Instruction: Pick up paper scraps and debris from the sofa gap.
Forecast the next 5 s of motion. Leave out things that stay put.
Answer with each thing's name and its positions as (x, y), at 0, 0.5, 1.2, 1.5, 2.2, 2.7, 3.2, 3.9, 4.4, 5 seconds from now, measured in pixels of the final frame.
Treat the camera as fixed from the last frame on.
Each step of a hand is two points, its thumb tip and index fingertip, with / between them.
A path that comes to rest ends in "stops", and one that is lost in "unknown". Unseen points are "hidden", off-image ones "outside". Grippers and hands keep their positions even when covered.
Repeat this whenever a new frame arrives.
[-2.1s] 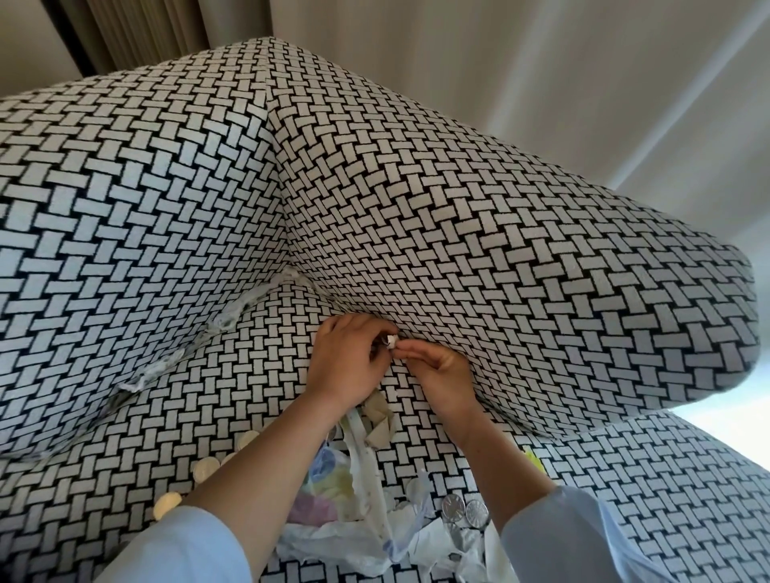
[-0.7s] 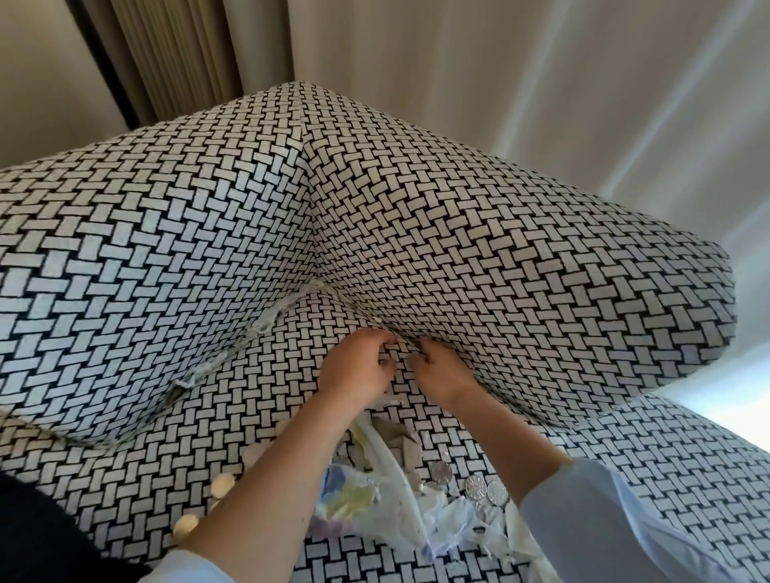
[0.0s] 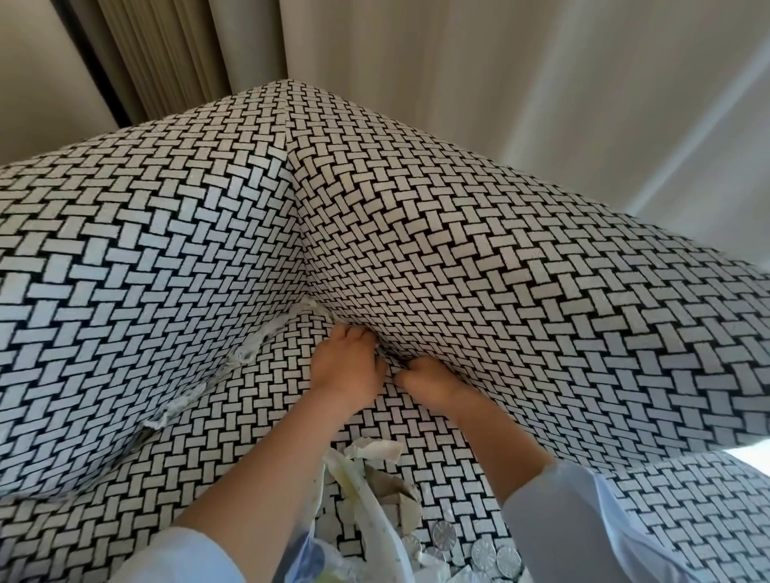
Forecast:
narrow off-white paper strip: hidden hidden hidden hidden hidden hidden hidden (373, 358) (324, 489) (324, 489)
left hand: (381, 349)/(373, 336) (379, 352)/(371, 340) (377, 352)/(373, 336) (380, 350)/(376, 336) (378, 354)/(373, 337) (373, 347)/(374, 337) (373, 350)/(376, 337) (365, 353)/(377, 342) (351, 372)/(377, 333) (373, 349)/(375, 333)
right hand: (398, 380)/(398, 385) (399, 379)/(402, 389) (382, 372)/(414, 359) (403, 385)/(412, 379) (387, 375)/(393, 344) (377, 363)/(363, 357) (379, 362)/(369, 375) (378, 363)/(371, 359) (405, 369)/(385, 367) (386, 375)/(378, 361)

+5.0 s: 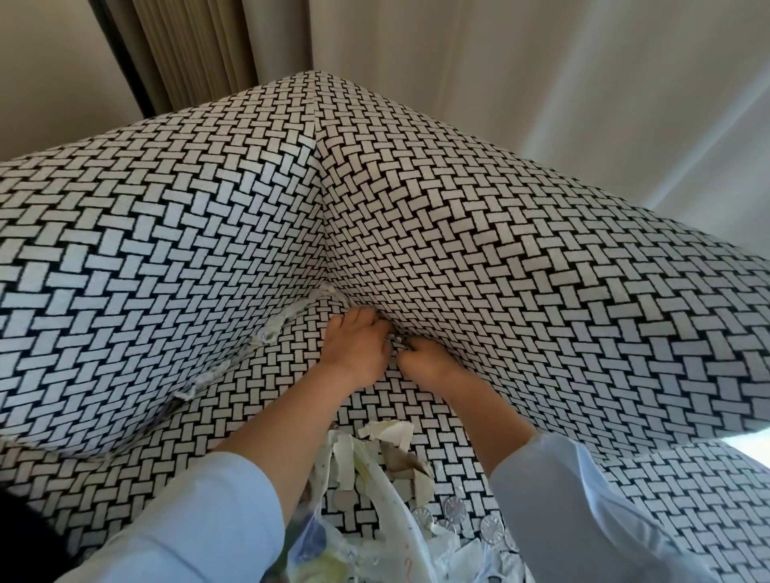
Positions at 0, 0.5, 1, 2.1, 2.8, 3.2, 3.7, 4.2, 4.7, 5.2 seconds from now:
brown and white paper scrap: hidden (397, 341) (390, 399) (399, 440) stops
white rectangular paper piece: hidden hidden hidden hidden (384, 323) (384, 357) (375, 481) stops
large cream paper piece: hidden hidden hidden hidden hidden (374, 351) (356, 425) stops
left hand: (389, 335)/(390, 320) (382, 339)/(393, 320) (380, 340)/(391, 318) (363, 332)/(388, 311) (360, 332)/(375, 301) (364, 350)/(373, 347) (364, 355)/(374, 358) (356, 328)/(357, 294) (346, 305)/(356, 298) (344, 307)/(353, 301)
right hand: (401, 360)/(392, 346) (396, 345)/(388, 351) (378, 389)/(374, 396) (383, 334)/(383, 341) (400, 327)/(396, 355) (402, 341)/(394, 363) (392, 377)/(376, 386) (356, 334)/(367, 332) (347, 328)/(352, 327) (349, 329)/(352, 336)

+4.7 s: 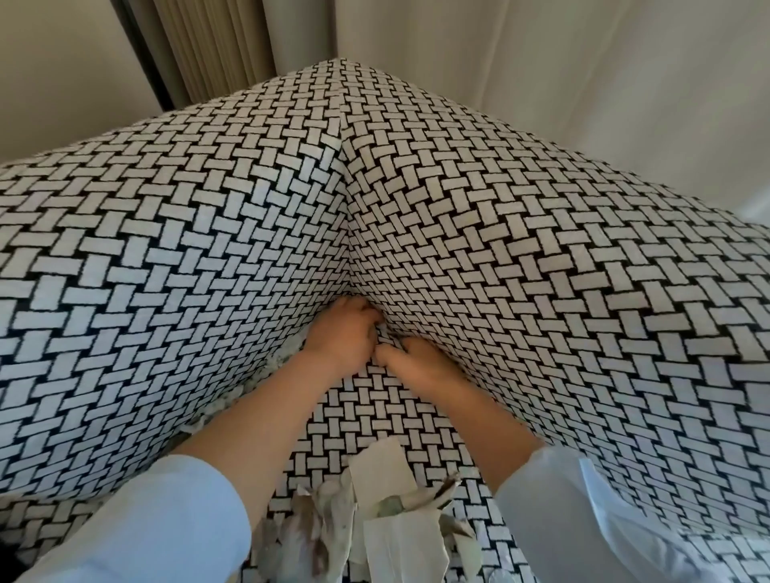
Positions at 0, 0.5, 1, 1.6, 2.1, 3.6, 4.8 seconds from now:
left hand: (371, 324)/(381, 314) (369, 326)/(378, 319) (368, 325)/(382, 321) (379, 345)/(410, 332) (382, 358)/(402, 328) (391, 342)/(399, 341) (384, 347)/(396, 346)
right hand: (373, 353)/(377, 348) (374, 353)/(377, 358) (381, 341)/(381, 345) (394, 343)/(387, 356) (417, 371)/(403, 367) (398, 346)/(395, 344) (404, 358)/(390, 363)

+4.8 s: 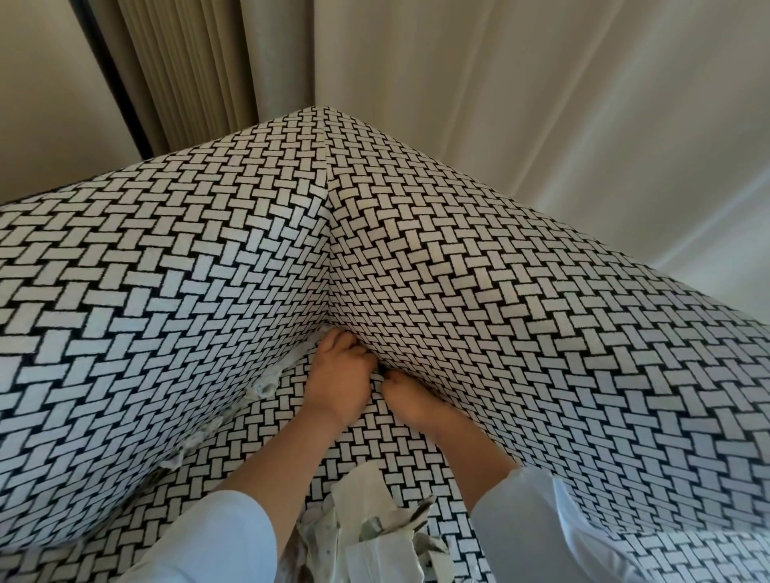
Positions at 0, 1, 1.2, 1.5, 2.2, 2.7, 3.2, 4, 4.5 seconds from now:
small white folded paper: hidden (380, 378) (389, 380) (390, 396) (390, 492) stops
crumpled white tissue: hidden hidden hidden hidden hidden (347, 346) (345, 344) (347, 344) (349, 371)
left hand: (360, 373)/(372, 371) (362, 372)/(368, 370) (366, 374)/(371, 356) (369, 391)/(380, 372) (340, 408)/(365, 389) (326, 352)/(334, 323) (325, 353)/(336, 321) (332, 356)/(352, 328) (329, 356)/(346, 359)
right hand: (379, 382)/(366, 387) (378, 385)/(371, 395) (386, 391)/(381, 372) (399, 400)/(395, 387) (386, 400)/(382, 367) (347, 364)/(345, 369) (343, 355)/(350, 377) (347, 363)/(338, 338) (356, 372)/(346, 373)

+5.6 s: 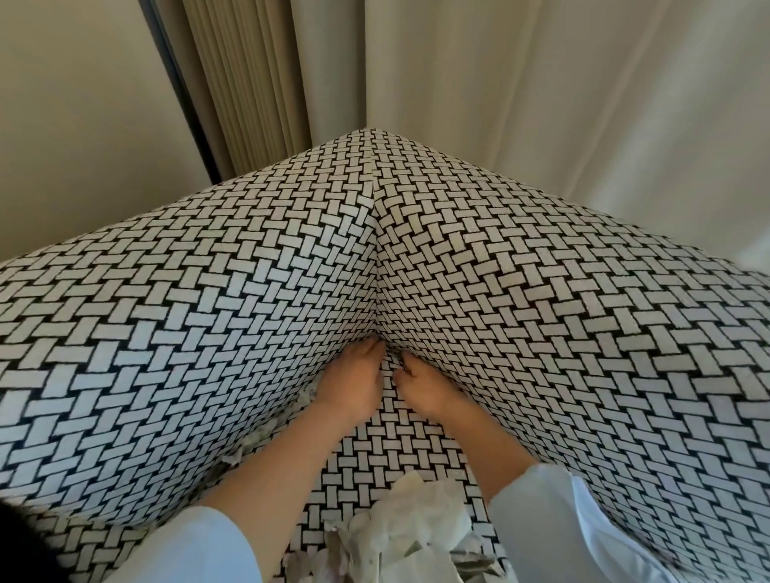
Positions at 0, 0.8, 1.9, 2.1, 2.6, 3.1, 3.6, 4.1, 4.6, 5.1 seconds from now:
left hand: (374, 366)/(384, 332) (371, 362)/(378, 366) (360, 366)/(379, 362) (360, 364)/(379, 361) (360, 369)/(377, 369) (357, 372)/(373, 375) (359, 369)/(378, 367) stops
right hand: (395, 369)/(397, 346) (390, 351)/(382, 354) (409, 381)/(400, 403) (401, 365)/(381, 353) (381, 362)/(376, 369) (377, 358)/(376, 371) (394, 359)/(397, 365) (405, 370)/(399, 377) (384, 368)/(382, 378) (386, 371)/(378, 372)

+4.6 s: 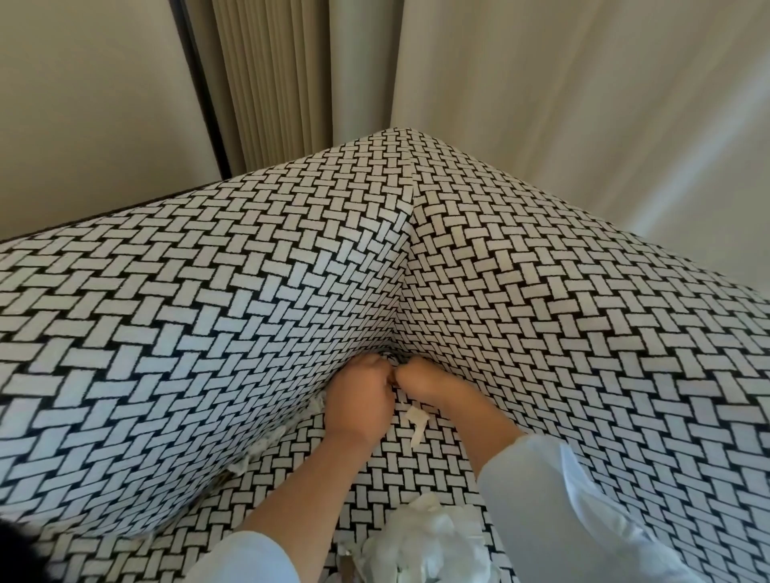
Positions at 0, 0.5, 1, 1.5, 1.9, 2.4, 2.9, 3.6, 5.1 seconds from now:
small square paper scrap: hidden hidden (403, 387) (388, 510) stops
teal candy wrapper: hidden hidden hidden hidden hidden hidden (394, 415) (397, 443) (397, 443)
left hand: (373, 381)/(389, 381) (375, 379)/(392, 378) (376, 380)/(392, 377) (375, 378)/(394, 375) (372, 383)/(389, 382) (371, 395)/(389, 386) (371, 401)/(385, 359) (363, 399)/(377, 379) (361, 404)/(369, 396)
right hand: (398, 379)/(394, 389) (400, 382)/(390, 381) (410, 396)/(404, 389) (404, 351)/(396, 345) (385, 354)/(379, 370) (387, 357)/(377, 367) (407, 408)/(389, 408) (380, 366)/(376, 357) (383, 362)/(367, 350)

